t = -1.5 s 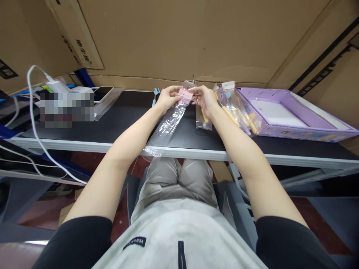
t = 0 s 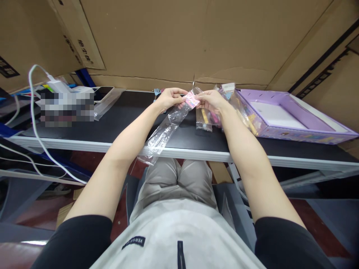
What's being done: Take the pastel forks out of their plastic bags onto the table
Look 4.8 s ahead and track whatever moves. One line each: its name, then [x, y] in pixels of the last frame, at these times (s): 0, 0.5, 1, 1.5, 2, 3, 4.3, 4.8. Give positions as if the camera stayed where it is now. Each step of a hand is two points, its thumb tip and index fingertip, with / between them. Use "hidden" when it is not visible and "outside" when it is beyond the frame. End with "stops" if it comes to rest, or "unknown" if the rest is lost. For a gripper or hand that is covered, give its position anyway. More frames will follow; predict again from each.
clear plastic bag: [167, 130] [166, 133] [167, 132] [167, 116] [166, 113] [166, 112] [173, 105] [116, 88]
pink header card: [191, 100] [191, 100] [194, 97] [195, 91] [189, 95] [191, 99] stops
left hand: [188, 100]/[188, 95] [188, 104]/[185, 104] [187, 105]/[183, 104] [165, 93]/[163, 93] [165, 90]/[163, 90] [165, 88]/[164, 88] [178, 99]/[175, 86] [122, 82]/[124, 72]
right hand: [190, 97]/[195, 98] [190, 97]/[195, 99] [197, 93]/[198, 94] [200, 91]/[199, 92] [195, 94]/[190, 95] [197, 96]/[194, 96] [183, 98]/[181, 101] [181, 107]/[179, 110]

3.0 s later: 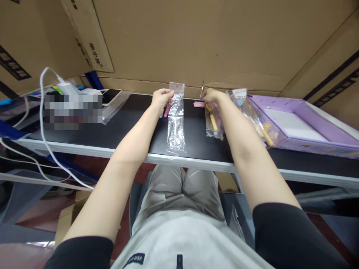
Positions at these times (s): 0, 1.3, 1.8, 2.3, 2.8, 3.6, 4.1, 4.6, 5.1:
clear plastic bag: [176, 120] [184, 112] [125, 93] [114, 103] [119, 104] [117, 106] stops
clear plastic bag: hidden [240, 120] [240, 120] [240, 120] [235, 113] [227, 101] [199, 118] [191, 118] [179, 105]
yellow fork: hidden [239, 121] [239, 121] [239, 121] [236, 114] [229, 102] [200, 119] [194, 118] [182, 107]
white and purple header card: hidden hidden hidden hidden hidden [216, 69] [192, 84] [178, 87] [159, 80]
left hand: [174, 93]/[173, 93] [187, 105]/[184, 92] [131, 86]/[133, 77] [109, 97]/[114, 95] [120, 99]/[119, 90] [185, 88]/[187, 85] [195, 99]/[193, 102] [183, 91]/[181, 94] [167, 87]/[164, 85]
right hand: [206, 102]/[202, 101] [192, 104]/[191, 107] [189, 113]/[188, 116] [190, 116]/[185, 118] [214, 102]/[213, 101] [224, 96]/[222, 97] [190, 103]/[197, 102] [186, 108]/[189, 107] [195, 108]/[194, 109]

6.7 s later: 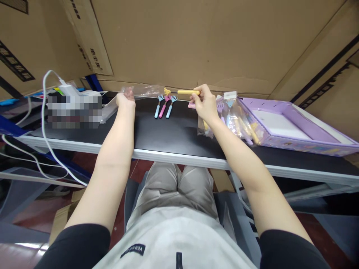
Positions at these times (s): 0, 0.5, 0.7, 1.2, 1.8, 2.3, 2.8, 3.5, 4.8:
clear plastic bag: [141, 92] [141, 85] [141, 85] [143, 87] [170, 123] [174, 131] [184, 135] [175, 138] [167, 138]
yellow fork: [182, 92] [156, 96] [153, 98] [152, 103] stops
white and purple header card: hidden hidden hidden hidden [189, 92] [189, 97] [186, 98] [188, 106] [189, 109]
left hand: [125, 95]/[122, 87] [124, 91]/[121, 83] [123, 93]/[121, 84] [125, 89]/[126, 79] [181, 104]/[182, 98] [186, 107]/[184, 102] [182, 105]/[181, 105] [184, 110]/[183, 110] [182, 112]/[181, 113]
right hand: [191, 90]/[189, 89] [165, 105]/[158, 101] [153, 105]/[150, 105] [149, 114]/[148, 108] [191, 97]/[190, 100] [187, 103]/[189, 97] [190, 101]/[189, 102] [191, 104]/[192, 104] [191, 105]/[192, 108]

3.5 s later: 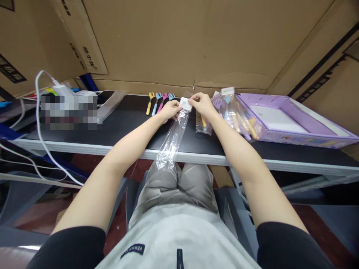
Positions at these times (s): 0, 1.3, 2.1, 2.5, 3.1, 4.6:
clear plastic bag: [173, 136] [166, 136] [164, 135] [164, 136] [166, 135] [163, 128]
white and purple header card: [186, 104] [186, 107] [189, 109] [189, 106] [192, 99] [191, 103]
left hand: [181, 107]/[180, 108] [180, 109]/[179, 111] [183, 109]/[182, 112] [182, 109]/[182, 111] [181, 108]/[180, 109] [169, 104]/[171, 98]
right hand: [189, 101]/[189, 101] [188, 102]/[189, 105] [190, 106]/[193, 107] [189, 104]/[194, 105] [193, 98]/[197, 98] [193, 102]/[186, 98]

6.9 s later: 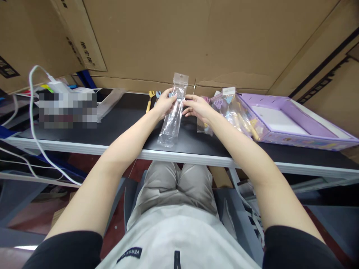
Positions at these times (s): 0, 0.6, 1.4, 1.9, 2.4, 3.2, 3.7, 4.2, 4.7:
clear plastic bag: [173, 112] [189, 102] [108, 101] [111, 99] [110, 103] stops
clear bag with pink header: [203, 125] [203, 125] [203, 125] [203, 125] [203, 125] [203, 125] [206, 117] [199, 108] [194, 93]
yellow fork: [204, 117] [204, 117] [204, 117] [204, 117] [204, 117] [204, 117] [206, 114] [201, 105] [195, 95]
left hand: [178, 96]/[178, 90] [192, 120]/[193, 97] [116, 98]/[105, 91] [120, 102]/[107, 96] [167, 96]/[168, 86] [190, 113]/[192, 111] [202, 118]/[206, 113] [195, 112]/[198, 103] [185, 107]/[190, 93]
right hand: [180, 101]/[180, 98] [193, 99]/[194, 100] [190, 103]/[188, 103] [226, 106]/[229, 103] [222, 109]/[229, 105] [220, 101]/[222, 94] [208, 118]/[207, 120] [207, 117]/[205, 118] [192, 99]/[193, 101]

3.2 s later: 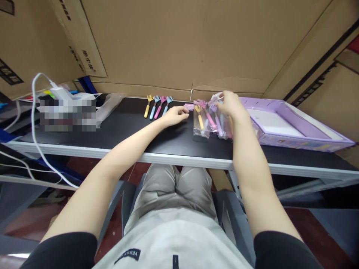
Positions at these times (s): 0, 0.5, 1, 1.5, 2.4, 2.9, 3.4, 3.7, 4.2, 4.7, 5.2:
clear bag with pink header: [200, 120] [201, 119] [193, 111] [188, 98] [198, 87] [197, 91] [198, 90] [199, 90] [203, 88] [204, 91] [212, 88]
yellow fork: [200, 117] [201, 117] [197, 108] [189, 99] [195, 94] [195, 94] [196, 96] [197, 97] [196, 102] [195, 104] [198, 103]
left hand: [187, 116]/[189, 114] [199, 120]/[202, 116] [192, 114]/[195, 106] [182, 110]/[186, 97] [186, 115]/[187, 118] [191, 114]/[187, 119] [191, 115]/[186, 120] [191, 116]/[186, 121] [189, 121]/[184, 124] [190, 119]/[188, 119] [189, 123]/[192, 116]
right hand: [216, 103]/[218, 97] [204, 120]/[204, 122] [204, 120]/[202, 121] [188, 103]/[190, 104] [193, 99]/[196, 98] [193, 100]/[196, 99] [194, 101]/[198, 100] [195, 100]/[201, 100] [198, 99]/[202, 97] [200, 98]/[203, 98] [211, 86]/[209, 92]

